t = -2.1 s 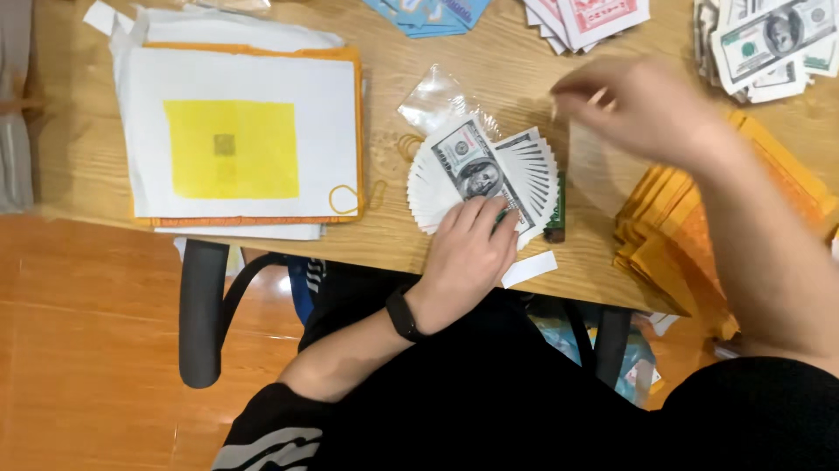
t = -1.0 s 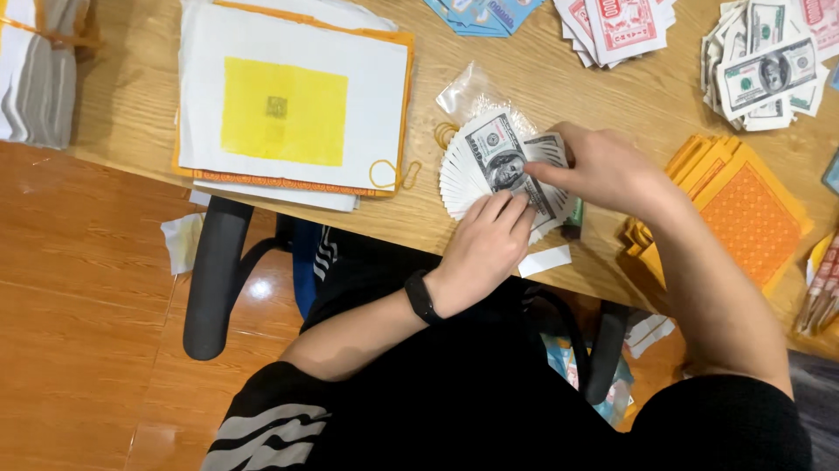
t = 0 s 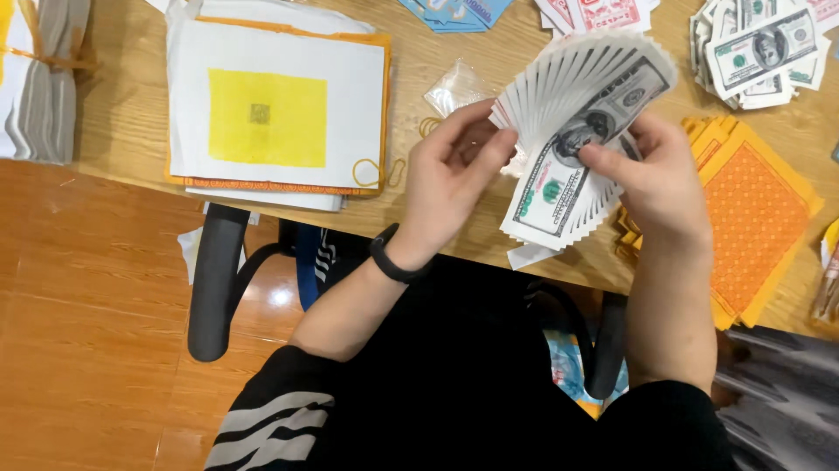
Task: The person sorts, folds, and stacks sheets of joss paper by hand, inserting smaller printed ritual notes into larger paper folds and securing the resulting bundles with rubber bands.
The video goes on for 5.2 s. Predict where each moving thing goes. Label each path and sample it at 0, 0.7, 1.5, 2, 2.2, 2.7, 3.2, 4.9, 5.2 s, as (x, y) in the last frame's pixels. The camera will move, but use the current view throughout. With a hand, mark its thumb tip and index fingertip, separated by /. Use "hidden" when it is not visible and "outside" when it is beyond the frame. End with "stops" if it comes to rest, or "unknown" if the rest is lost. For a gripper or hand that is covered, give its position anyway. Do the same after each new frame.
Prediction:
fanned bunch of imitation dollar notes: (583, 137) (589, 141) (579, 143) (580, 144) (576, 145) (566, 149) (562, 149) (481, 164) (494, 160)
left hand: (508, 141)/(501, 104) (507, 139)/(511, 130) (509, 149)/(512, 135) (507, 146)/(503, 129) (512, 143)/(509, 125) (514, 141)/(520, 148) (510, 136)/(506, 111) (460, 162)/(454, 168) (475, 154)/(465, 176)
right hand: (583, 150)/(580, 119) (586, 158)/(582, 119) (578, 159)/(570, 122) (578, 162)/(572, 118) (574, 162)/(566, 126) (567, 168)/(558, 130) (549, 166)/(553, 127) outside (820, 67)/(826, 73)

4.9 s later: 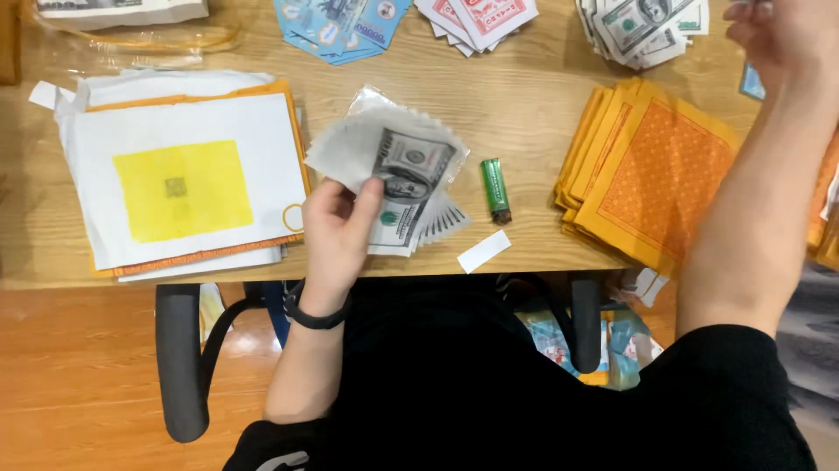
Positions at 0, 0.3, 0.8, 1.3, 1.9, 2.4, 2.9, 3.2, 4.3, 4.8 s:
fanned bunch of imitation dollar notes: (400, 181) (412, 174) (459, 161) (445, 192) (437, 203) (429, 211) (423, 206) (431, 227) (386, 187) (419, 174)
small batch of imitation dollar notes: hidden (664, 4) (645, 3) (645, 3) (645, 3) (645, 3) (645, 3) (645, 3) (645, 3) hidden
left hand: (379, 185)/(376, 191) (391, 173)/(389, 196) (441, 158)/(438, 177) (410, 153)/(414, 140) (425, 153)/(427, 139) (415, 160)/(425, 154) (437, 194)/(437, 158) (441, 212)/(444, 197) (366, 171)/(372, 176) (399, 152)/(406, 152)
right hand: outside (699, 13)/(706, 18) (539, 128)/(512, 127) (479, 181)/(484, 170) (474, 190)/(477, 176) (471, 193)/(466, 169) (469, 187)/(467, 170) (543, 172)/(499, 100) unknown

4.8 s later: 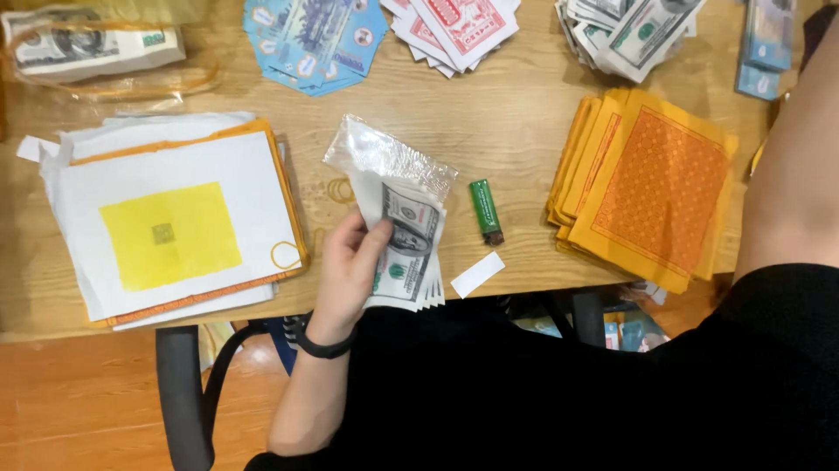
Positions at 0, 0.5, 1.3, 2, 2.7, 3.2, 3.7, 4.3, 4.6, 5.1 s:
fanned bunch of imitation dollar notes: (404, 242) (409, 228) (439, 292) (425, 253) (382, 233) (641, 33) (614, 46) stops
green lighter: (486, 212) (486, 212) (486, 212) (486, 212) (486, 212) (486, 212) (486, 212) (495, 185) (494, 168) (667, 86)
clear plastic wrapper: (391, 157) (391, 157) (391, 157) (391, 157) (391, 157) (391, 157) (392, 189) (422, 195) (449, 207) (444, 200)
left hand: (384, 218)/(392, 215) (393, 212)/(401, 205) (407, 248)/(414, 241) (401, 260)/(401, 230) (342, 243)/(338, 236) (375, 247)/(378, 238) (435, 255)/(434, 227) (419, 264)/(432, 247) (438, 268)/(449, 253) (461, 286)/(437, 283)

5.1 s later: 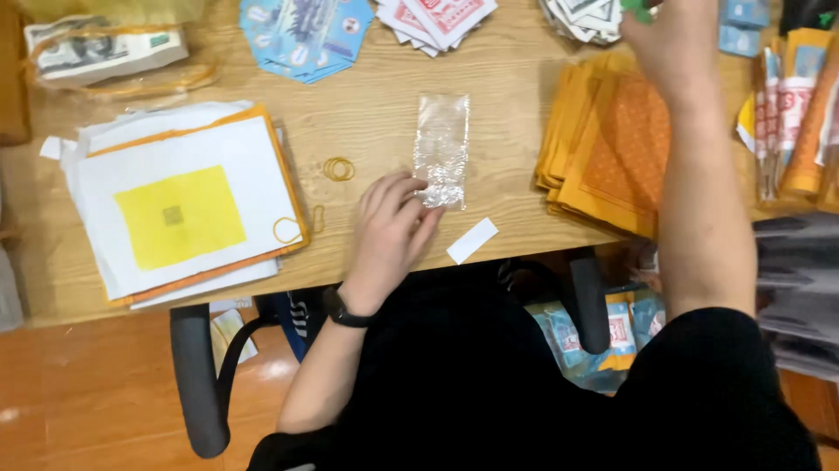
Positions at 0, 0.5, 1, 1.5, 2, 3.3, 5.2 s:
green lighter: (637, 8) (661, 34) hidden hidden hidden (672, 50) (672, 50)
sheaf of white, yellow and orange joss paper: (185, 205) (185, 205) (185, 205) (179, 198) (187, 186) (456, 178) (397, 175)
yellow rubber band: (286, 229) (286, 229) (286, 229) (329, 217) (373, 205) hidden hidden
left hand: (451, 215)/(428, 216) (414, 204)/(409, 194) (192, 279)/(196, 251) (174, 261)/(177, 236) (177, 249)/(184, 220) (350, 212)/(356, 183) (398, 169)/(394, 152)
right hand: (611, 35)/outside (649, 37)/(655, 13) (309, 227)/(291, 213) (258, 220)/(235, 212) (365, 224)/(342, 195) (521, 152)/(499, 128) outside

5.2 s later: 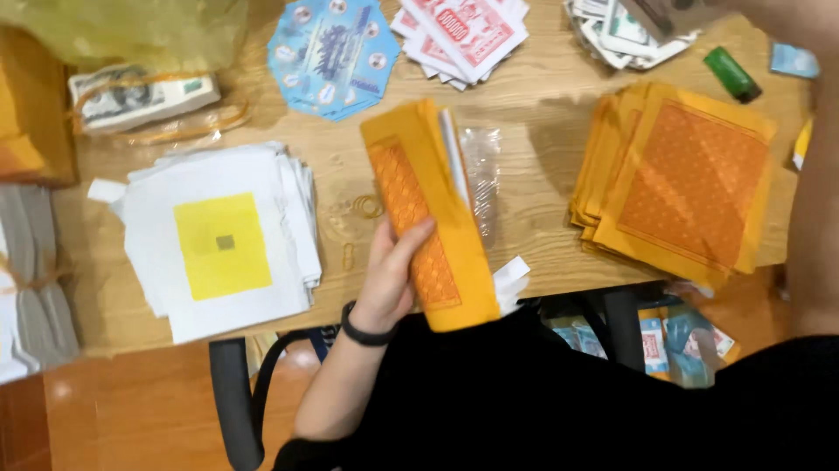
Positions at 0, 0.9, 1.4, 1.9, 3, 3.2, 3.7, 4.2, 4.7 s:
fanned bunch of imitation dollar notes: (662, 13) (292, 229) (295, 230) (278, 233) (334, 255) (338, 253) (388, 225) (420, 249) (394, 256)
sheaf of white, yellow and orange joss paper: (430, 216) (292, 229) (293, 229) (288, 229) (351, 251) (354, 249) (393, 226) (418, 256) (392, 251)
blue ritual note: (333, 55) (333, 55) (334, 92) (336, 144) (375, 224) (378, 220) hidden hidden hidden
red and white ritual note: (469, 29) (469, 29) (469, 29) (469, 29) (469, 29) (457, 20) (382, 227) (459, 268) (431, 254)
left hand: (432, 218)/(428, 195) (283, 237)/(272, 219) (281, 240)/(276, 219) (274, 243)/(268, 214) (335, 262)/(332, 226) (335, 258)/(334, 223) (374, 229)/(368, 198) (395, 256)/(400, 210) (386, 258)/(339, 218)

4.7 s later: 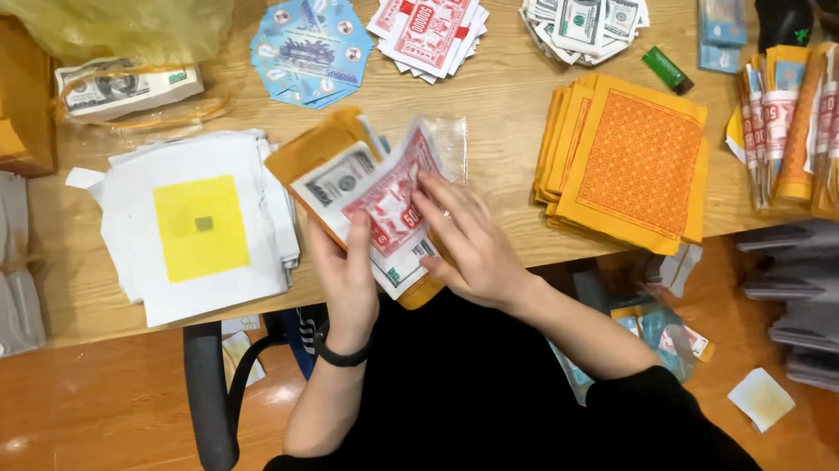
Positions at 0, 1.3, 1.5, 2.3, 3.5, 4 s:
fanned bunch of imitation dollar notes: (367, 216) (247, 266) (243, 280) (406, 310) (431, 227) hidden
sheaf of white, yellow and orange joss paper: (364, 209) (251, 253) (252, 271) (418, 299) (439, 219) (407, 230)
red and white ritual note: (397, 199) (247, 271) (244, 287) (433, 349) (474, 318) (428, 301)
left hand: (359, 216)/(315, 184) (207, 252)/(222, 219) (209, 260)/(233, 231) (410, 271)/(412, 276) (452, 264)/(439, 248) (433, 333)/(440, 299)
right hand: (414, 276)/(407, 199) (411, 195)/(405, 189) (392, 214)/(395, 212) (454, 274)/(448, 272) (456, 230)/(465, 223) (440, 232)/(435, 228)

